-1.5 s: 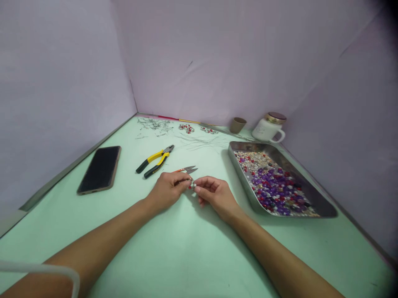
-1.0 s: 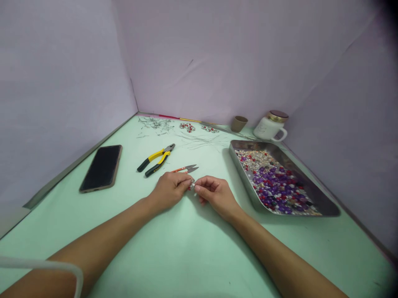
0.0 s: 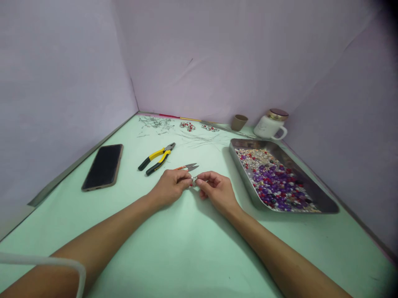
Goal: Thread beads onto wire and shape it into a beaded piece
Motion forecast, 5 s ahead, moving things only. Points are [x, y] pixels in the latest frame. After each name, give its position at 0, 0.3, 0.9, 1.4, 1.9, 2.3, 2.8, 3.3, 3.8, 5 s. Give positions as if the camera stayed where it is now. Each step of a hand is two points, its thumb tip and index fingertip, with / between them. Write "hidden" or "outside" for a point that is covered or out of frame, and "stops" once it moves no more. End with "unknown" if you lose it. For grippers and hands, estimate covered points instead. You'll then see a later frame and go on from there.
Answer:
small beaded wire ring: [193, 183] [193, 182] [203, 170] [205, 169] [194, 179] [192, 184] [191, 185] [196, 183] [197, 181] [193, 185]
left hand: [191, 182]/[190, 188] [190, 180]/[189, 188] [162, 163]/[164, 158] [163, 166]/[163, 163] [188, 178]/[187, 173] [188, 183]/[190, 184] [187, 186]/[189, 187] [192, 182]/[194, 175] [195, 183]/[197, 177] [192, 181]/[193, 186]
right hand: [196, 181]/[197, 180] [195, 183]/[194, 182] [208, 171]/[208, 167] [212, 169]/[210, 167] [197, 180]/[198, 177] [192, 188]/[193, 183] [193, 191]/[192, 185] [198, 179]/[198, 177] [201, 178]/[200, 176] [197, 183]/[197, 179]

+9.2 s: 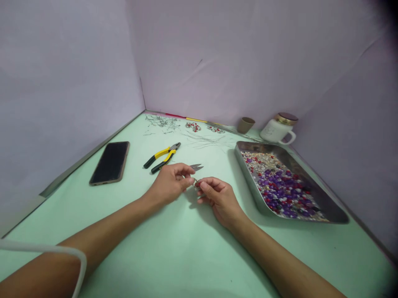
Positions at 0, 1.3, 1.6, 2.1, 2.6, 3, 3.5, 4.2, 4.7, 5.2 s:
left hand: [196, 181]/[196, 179] [196, 187]/[197, 191] [195, 187]/[196, 193] [195, 186]/[197, 193] [195, 187]/[197, 192] [201, 183]/[200, 186] [199, 185]/[197, 188] [199, 187]/[200, 192] [198, 184]/[199, 188] [196, 184]/[197, 188]

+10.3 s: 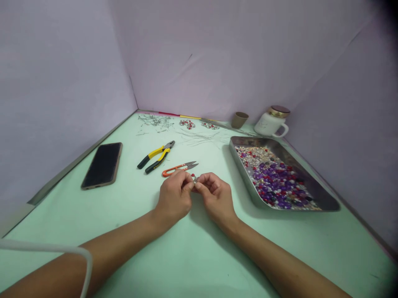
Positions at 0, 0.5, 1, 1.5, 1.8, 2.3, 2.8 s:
small beaded wire ring: [193, 179] [193, 180] [192, 181] [195, 181] [196, 181] [203, 177] [207, 171]
left hand: [189, 183]/[190, 189] [192, 182]/[194, 176] [192, 182]/[192, 178] [189, 176]/[192, 172] [191, 179]/[193, 176] stops
right hand: [196, 183]/[198, 185] [196, 181]/[196, 179] [193, 185]/[194, 181] [199, 177]/[199, 172] [199, 177]/[198, 174] [202, 177]/[201, 170] [207, 174]/[207, 169]

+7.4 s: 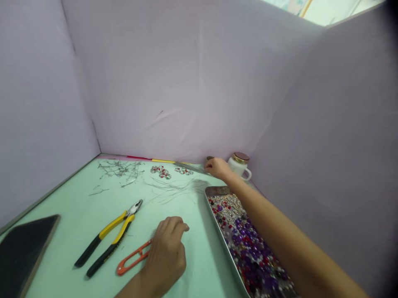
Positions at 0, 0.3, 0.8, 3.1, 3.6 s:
thin straight wire strand: hidden hidden hidden [185, 246] [192, 270]
left hand: [174, 244]/[189, 233] [194, 261]/[202, 266] [196, 270]/[205, 276] unknown
right hand: [209, 170]/[207, 170] [215, 176]/[214, 175] [219, 177]/[219, 177] [189, 248]/[190, 244] [191, 257]/[191, 254]

